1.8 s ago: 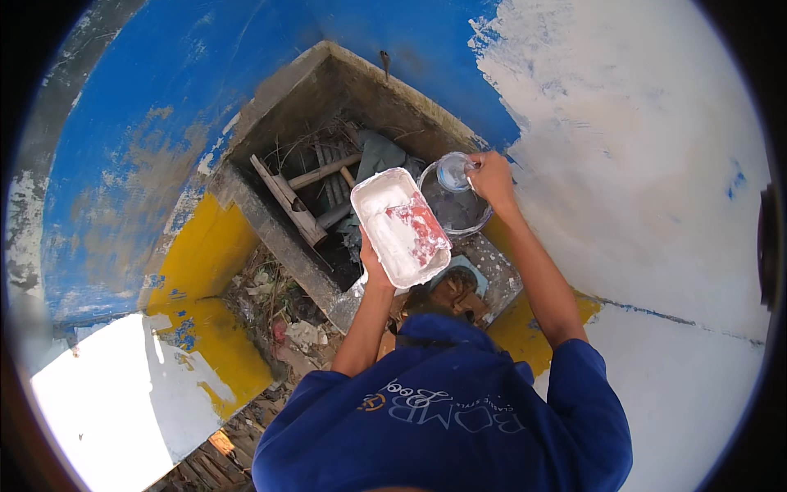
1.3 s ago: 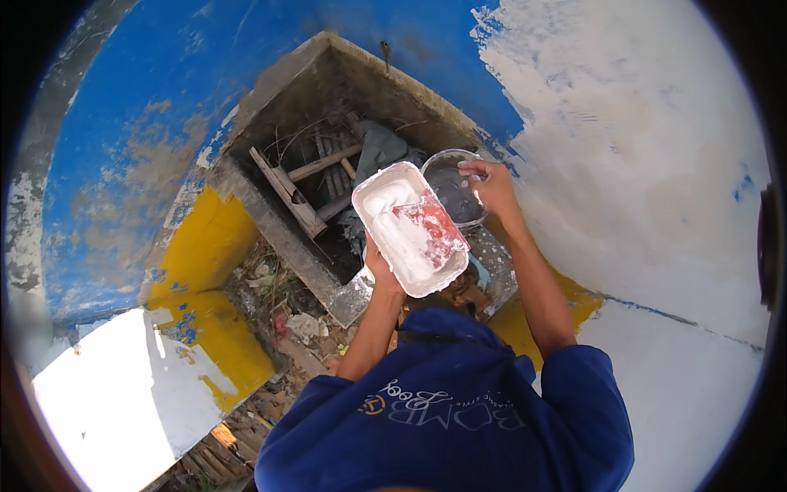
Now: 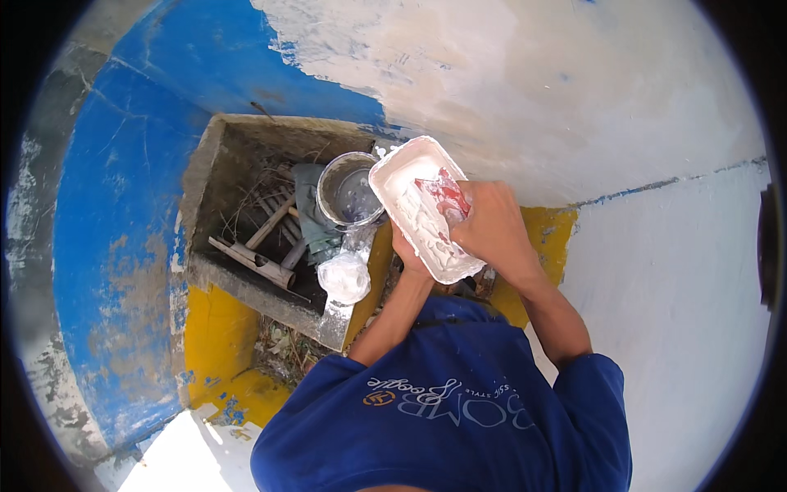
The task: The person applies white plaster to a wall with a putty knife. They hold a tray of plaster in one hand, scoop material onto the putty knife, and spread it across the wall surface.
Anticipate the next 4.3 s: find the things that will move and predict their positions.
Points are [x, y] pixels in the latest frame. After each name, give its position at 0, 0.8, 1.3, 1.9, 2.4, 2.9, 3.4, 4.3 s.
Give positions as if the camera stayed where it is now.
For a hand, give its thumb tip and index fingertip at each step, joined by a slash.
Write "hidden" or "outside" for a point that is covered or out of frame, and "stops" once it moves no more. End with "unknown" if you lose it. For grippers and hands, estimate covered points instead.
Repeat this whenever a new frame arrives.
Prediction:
red putty knife: [446, 196] [422, 189] [440, 179] [430, 188] [431, 201] [420, 183] [412, 227] [419, 191]
right hand: [454, 221]/[455, 209] [434, 215]/[439, 205] [449, 204]/[448, 191] [443, 201]/[444, 190] [448, 218]/[445, 202] [440, 197]/[438, 183] [436, 236]/[427, 223] [437, 212]/[438, 198]

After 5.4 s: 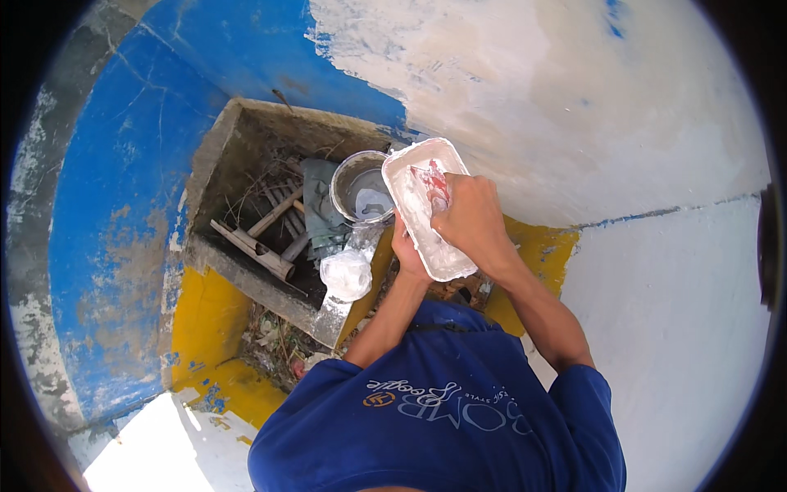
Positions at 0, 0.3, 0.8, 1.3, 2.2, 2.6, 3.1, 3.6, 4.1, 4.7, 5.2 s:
red putty knife: [434, 186] [441, 195] [428, 194] [436, 179] [416, 202] [420, 199] [416, 199] [429, 201] [423, 193] [418, 198] [425, 178]
right hand: [444, 211]/[448, 201] [456, 214]/[456, 202] [440, 219]/[443, 209] [447, 206]/[451, 196] [432, 225]/[435, 215] [431, 228]/[436, 217] [425, 222]/[433, 213] [441, 224]/[446, 214] [434, 219]/[441, 208] [433, 213]/[440, 203] [438, 201]/[443, 192]

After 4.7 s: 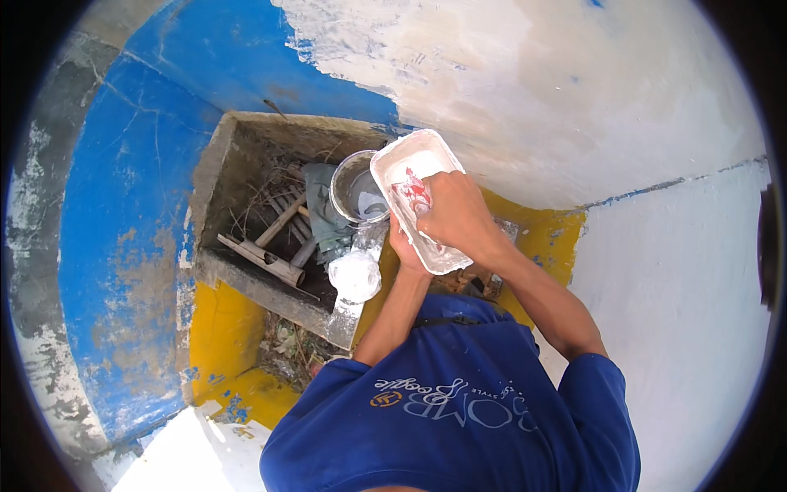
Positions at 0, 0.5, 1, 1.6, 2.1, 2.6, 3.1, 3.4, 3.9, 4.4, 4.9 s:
white rectangular plaster tray: [422, 202] [422, 199] [430, 209] [433, 215] [432, 214] [432, 216] [425, 219] [429, 219] [432, 220] [432, 215] [423, 216]
red putty knife: [414, 193] [419, 172] [435, 199] [416, 211] [435, 203] [437, 205] [435, 201] [424, 200] [418, 199] [444, 208] [427, 204]
right hand: [431, 207]/[437, 196] [434, 194]/[439, 184] [446, 221]/[444, 208] [433, 217]/[430, 206] [447, 215]/[452, 192] [443, 221]/[448, 198] [441, 218]/[445, 199] [436, 212]/[439, 191] [435, 216]/[434, 189] [455, 228]/[451, 209] [441, 225]/[440, 206]

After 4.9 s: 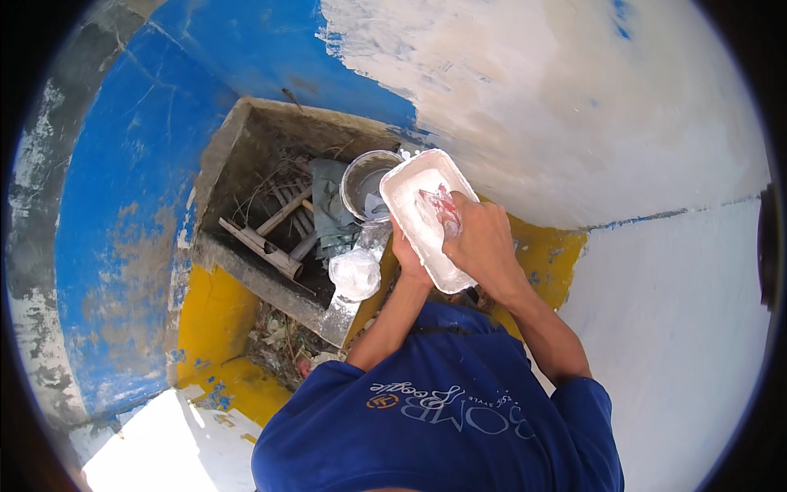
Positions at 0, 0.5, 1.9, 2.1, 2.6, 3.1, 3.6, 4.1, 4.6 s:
red putty knife: [441, 208] [436, 210] [451, 210] [453, 217] [438, 208] [436, 203] [451, 176] [441, 201] [441, 193]
right hand: [453, 230]/[454, 211] [451, 228]/[451, 209] [460, 223]/[458, 206] [461, 237]/[462, 224] [450, 230]/[452, 215] [448, 224]/[450, 208] [461, 194]/[461, 183] [450, 226]/[452, 213] [451, 216]/[452, 199]

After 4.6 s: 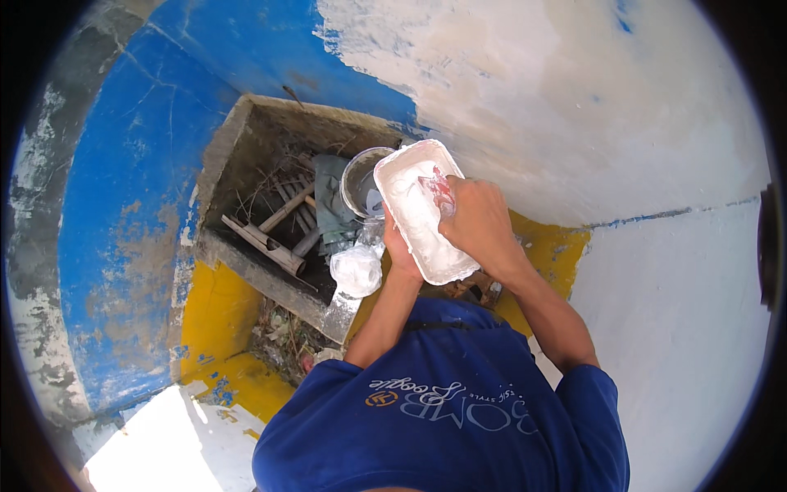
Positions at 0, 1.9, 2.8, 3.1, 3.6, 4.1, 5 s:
red putty knife: [439, 191] [448, 197] [437, 202] [446, 192] [433, 193] [456, 213] [437, 201]
left hand: [382, 204]/[414, 178] [396, 207]/[426, 185] [390, 204]/[423, 179] [393, 202]/[425, 178] [395, 209]/[426, 184] [400, 211]/[433, 188] [391, 208]/[423, 184]
right hand: [449, 214]/[450, 196] [456, 226]/[458, 212] [450, 221]/[450, 206] [452, 218]/[455, 202] [448, 213]/[450, 201] [462, 231]/[464, 223] [449, 225]/[449, 211]

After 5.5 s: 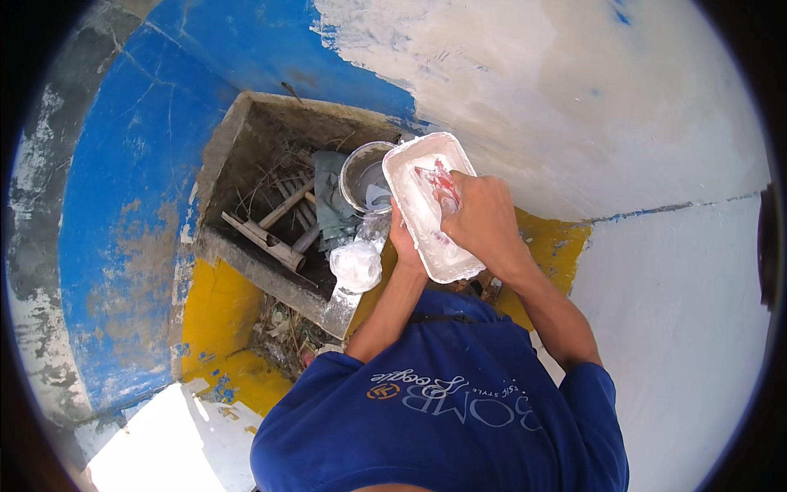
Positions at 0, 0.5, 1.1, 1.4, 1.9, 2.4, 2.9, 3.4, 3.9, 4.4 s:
white rectangular plaster tray: [435, 208] [436, 209] [434, 210] [424, 210] [428, 212] [431, 213] [434, 213] [440, 220] [441, 227] [434, 220]
red putty knife: [440, 184] [443, 172] [436, 205] [440, 191] [433, 195] [431, 196] [436, 195] [448, 184] [442, 216] [442, 199]
left hand: [390, 199]/[422, 175] [390, 200]/[423, 174] [392, 206]/[420, 181] [385, 206]/[412, 179] [386, 208]/[415, 180] [388, 209]/[416, 182] [391, 210]/[419, 183] [397, 214]/[428, 187] [394, 219]/[424, 197] [392, 213]/[421, 187]
right hand: [448, 214]/[448, 201] [450, 196]/[455, 188] [445, 224]/[448, 215] [447, 220]/[449, 210] [444, 223]/[446, 209] [441, 224]/[445, 209] [446, 222]/[447, 208] [460, 204]/[459, 192] [455, 238]/[452, 224] [451, 225]/[454, 212]

